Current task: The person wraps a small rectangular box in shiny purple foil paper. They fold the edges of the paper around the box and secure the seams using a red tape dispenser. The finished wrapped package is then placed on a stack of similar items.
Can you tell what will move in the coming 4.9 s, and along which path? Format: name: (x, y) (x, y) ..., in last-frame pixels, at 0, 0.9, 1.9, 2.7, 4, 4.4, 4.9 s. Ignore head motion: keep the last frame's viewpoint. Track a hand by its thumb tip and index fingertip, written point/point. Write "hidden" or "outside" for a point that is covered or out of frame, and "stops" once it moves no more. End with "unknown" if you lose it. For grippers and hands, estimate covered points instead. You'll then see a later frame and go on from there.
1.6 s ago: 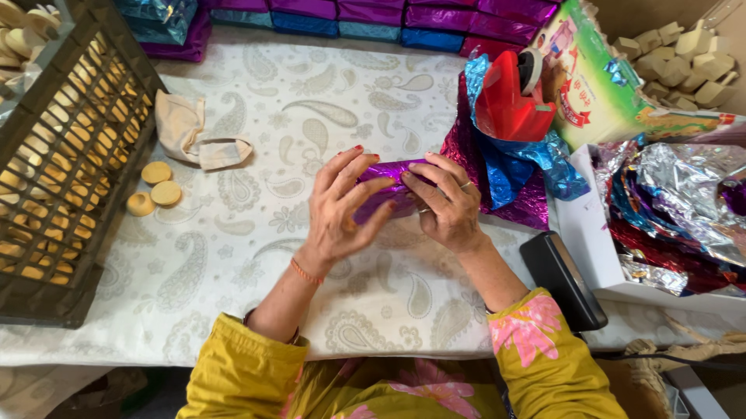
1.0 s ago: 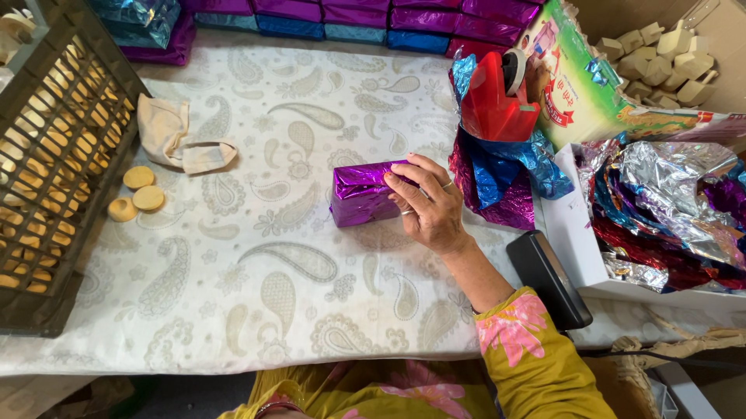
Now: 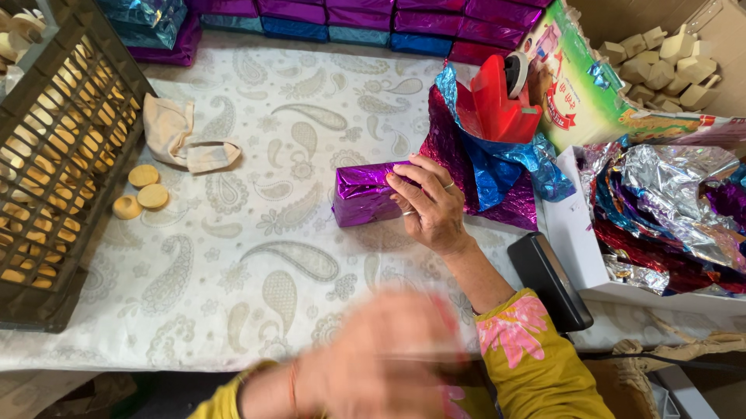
left hand: (435, 411)/(451, 378) (372, 195)/(370, 179) (368, 194)/(366, 177) stops
right hand: (389, 192)/(387, 176) (406, 181)/(432, 147) (536, 99)/(540, 106) (525, 103)/(531, 110) (535, 108)/(538, 103) (533, 115)/(538, 112) (577, 15)/(563, 21)

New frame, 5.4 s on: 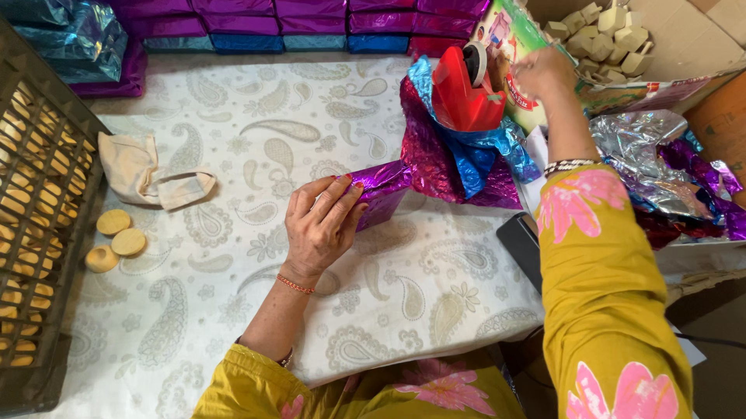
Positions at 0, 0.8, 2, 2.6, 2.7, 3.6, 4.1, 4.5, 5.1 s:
piece of clear tape: hidden (496, 98) hidden (499, 97) (504, 94) (375, 181) (379, 185) (386, 191) hidden
left hand: (362, 199)/(359, 184) (363, 198)/(361, 184) (352, 205)/(361, 186) (352, 202)/(361, 184) (352, 201)/(361, 184) (348, 207)/(361, 186) (350, 206)/(360, 188) (352, 202)/(359, 187) (357, 204)/(351, 173)
right hand: (517, 71)/(516, 72) (499, 102)/(504, 108) (495, 106)/(497, 112) (503, 99)/(501, 106) (505, 87)/(502, 95) (381, 180)/(387, 191) (384, 186)/(397, 204) (391, 191)/(399, 207) (403, 177)/(401, 150)

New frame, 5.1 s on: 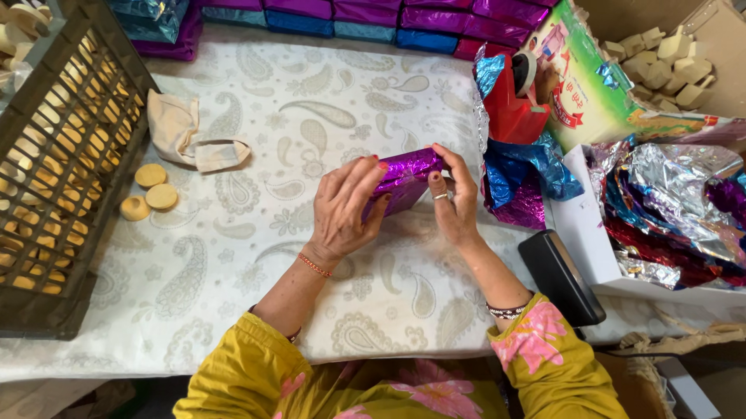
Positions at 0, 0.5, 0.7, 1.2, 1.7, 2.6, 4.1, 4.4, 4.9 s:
box wrapped in purple foil: (401, 180) (400, 182) (399, 183) (369, 157) (351, 143) (398, 142) (404, 180) (402, 185) (407, 186)
left hand: (383, 193)/(382, 161) (390, 208)/(364, 148) (390, 209)/(370, 157) (363, 176)/(339, 151) (320, 161)/(323, 153) (382, 194)/(359, 154) (387, 198)/(372, 162) (384, 202)/(373, 166) (385, 203)/(374, 158)
right hand: (432, 173)/(434, 146) (457, 174)/(458, 147) (454, 175)/(487, 145) (449, 181)/(459, 146) (392, 210)/(386, 188) (439, 177)/(416, 174) (418, 203)/(439, 155) (417, 209)/(439, 162) (420, 210)/(435, 158)

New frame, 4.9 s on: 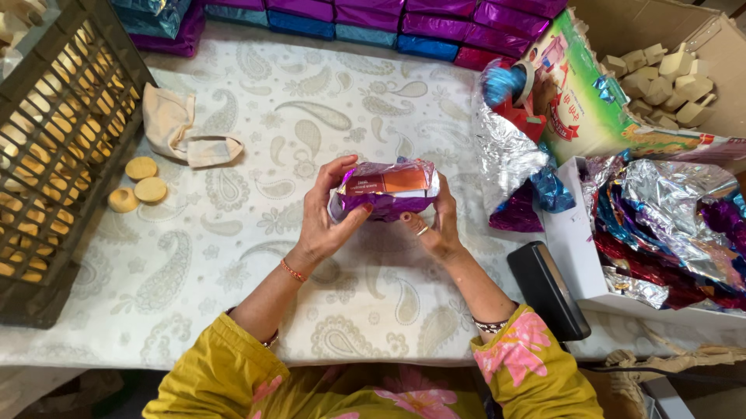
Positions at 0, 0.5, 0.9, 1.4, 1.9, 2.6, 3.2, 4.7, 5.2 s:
left hand: (365, 208)/(355, 162) (360, 201)/(334, 174) (353, 192)/(329, 191) (355, 179)/(343, 177) (379, 241)/(353, 160) (374, 197)/(359, 178) (373, 199)/(356, 165) (378, 209)/(377, 186) (373, 210)/(363, 186)
right hand: (400, 216)/(420, 164) (399, 216)/(431, 172) (393, 225)/(424, 170) (392, 223)/(420, 170) (391, 223)/(421, 169) (400, 212)/(433, 169) (413, 211)/(433, 180) (414, 204)/(429, 170) (413, 202)/(416, 196)

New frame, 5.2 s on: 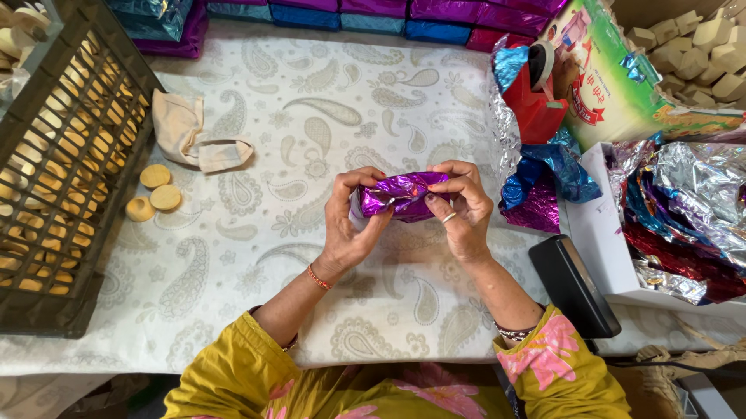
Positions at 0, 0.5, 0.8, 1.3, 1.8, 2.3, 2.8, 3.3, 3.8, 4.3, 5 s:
box wrapped in purple foil: (403, 196) (404, 197) (406, 204) (405, 207) (405, 197) (406, 211) (403, 207) (399, 202) (402, 219) (402, 219) (396, 206)
left hand: (386, 209)/(375, 185) (388, 212)/(376, 172) (401, 220)/(387, 173) (403, 219)/(390, 184) (395, 221)/(362, 182) (400, 224)/(389, 189) (398, 218)/(387, 188) (393, 208)/(354, 180) (393, 224)/(393, 194) (395, 201)/(392, 196) (391, 193)/(380, 174)
right hand: (428, 198)/(431, 193) (429, 200)/(437, 171) (430, 212)/(433, 173) (433, 213)/(435, 177) (436, 205)/(440, 175) (432, 215)/(437, 177) (436, 222)/(443, 191) (443, 210)/(460, 190) (417, 230)/(426, 212) (420, 229)/(439, 191) (420, 214)/(420, 201)

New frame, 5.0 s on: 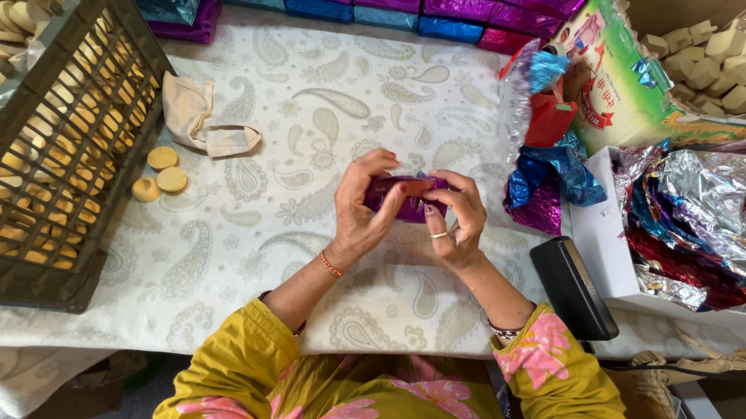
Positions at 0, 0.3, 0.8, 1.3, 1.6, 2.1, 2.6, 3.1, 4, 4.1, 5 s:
box wrapped in purple foil: (406, 198) (407, 189) (409, 190) (409, 191) (409, 191) (403, 178) (403, 181) (411, 192) (412, 186) stops
left hand: (401, 184)/(392, 165) (364, 197)/(362, 156) (393, 191)/(391, 167) (393, 196)/(399, 187) (392, 200)/(396, 191) (390, 199)/(399, 189) (402, 211)/(401, 178) (409, 214)/(385, 168) (391, 185)/(388, 163) (392, 184)/(383, 152) (390, 183)/(394, 178)
right hand: (429, 207)/(430, 194) (436, 194)/(438, 184) (437, 194)/(457, 164) (435, 196)/(431, 190) (433, 196)/(433, 188) (435, 190)/(432, 187) (433, 183)/(433, 179) (441, 186)/(442, 184) (446, 177)/(448, 171) (445, 177)/(448, 172) (443, 192)/(444, 183)

